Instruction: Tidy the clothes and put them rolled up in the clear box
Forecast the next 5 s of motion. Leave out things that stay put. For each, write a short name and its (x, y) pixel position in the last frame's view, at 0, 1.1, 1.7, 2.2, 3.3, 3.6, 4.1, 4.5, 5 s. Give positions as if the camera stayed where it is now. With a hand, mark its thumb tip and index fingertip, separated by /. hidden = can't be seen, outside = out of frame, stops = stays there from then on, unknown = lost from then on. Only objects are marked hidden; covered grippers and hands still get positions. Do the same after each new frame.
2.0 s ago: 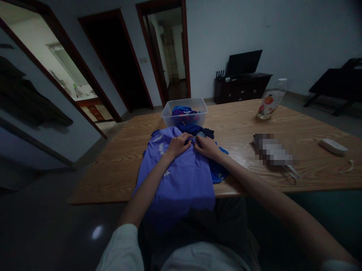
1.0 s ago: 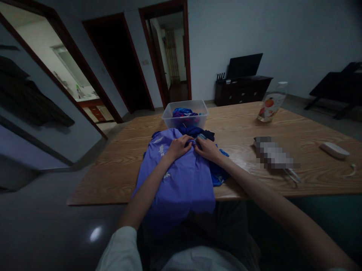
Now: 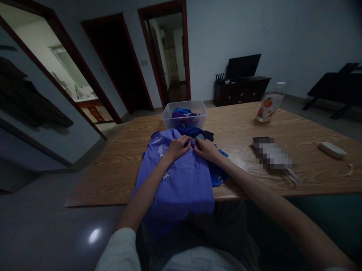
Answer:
purple T-shirt with white lettering: (177, 181) (177, 181) (177, 181) (177, 181) (180, 180) (185, 178) stops
left hand: (190, 143)/(193, 140) (190, 144)/(193, 140) (190, 143)/(193, 140) (191, 143)/(193, 140) (192, 141)/(191, 139) (197, 139)/(194, 138) (195, 142)/(196, 138) stops
right hand: (194, 146)/(195, 144) (194, 146)/(195, 145) (194, 146)/(195, 144) (194, 146)/(195, 144) (196, 143)/(196, 140) (199, 139)/(196, 137) (198, 142)/(197, 139) stops

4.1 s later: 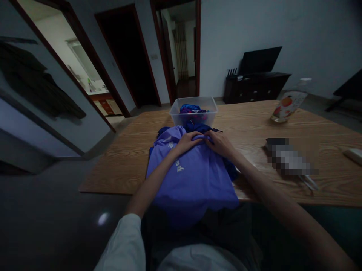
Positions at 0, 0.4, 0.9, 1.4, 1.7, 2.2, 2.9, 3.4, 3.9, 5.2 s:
right hand: (206, 139)/(205, 137) (207, 142)/(205, 137) (206, 142)/(204, 138) (206, 140)/(206, 137) (207, 142)/(205, 139) (204, 136)/(205, 138) (203, 141)/(204, 139) (202, 139)/(202, 143) stops

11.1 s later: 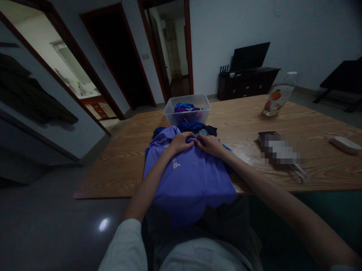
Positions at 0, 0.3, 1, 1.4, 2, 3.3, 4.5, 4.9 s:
left hand: (192, 142)/(196, 138) (193, 142)/(196, 138) (193, 142)/(196, 138) (193, 142)/(196, 138) (193, 142)/(196, 138) (193, 142)/(196, 138) (192, 139)/(195, 136) (196, 134)/(198, 131)
right hand: (196, 142)/(197, 140) (196, 142)/(198, 141) (196, 142)/(198, 141) (196, 142)/(198, 141) (196, 142)/(198, 141) (257, 138)/(267, 128) (193, 136)/(194, 137) (199, 136)/(199, 136)

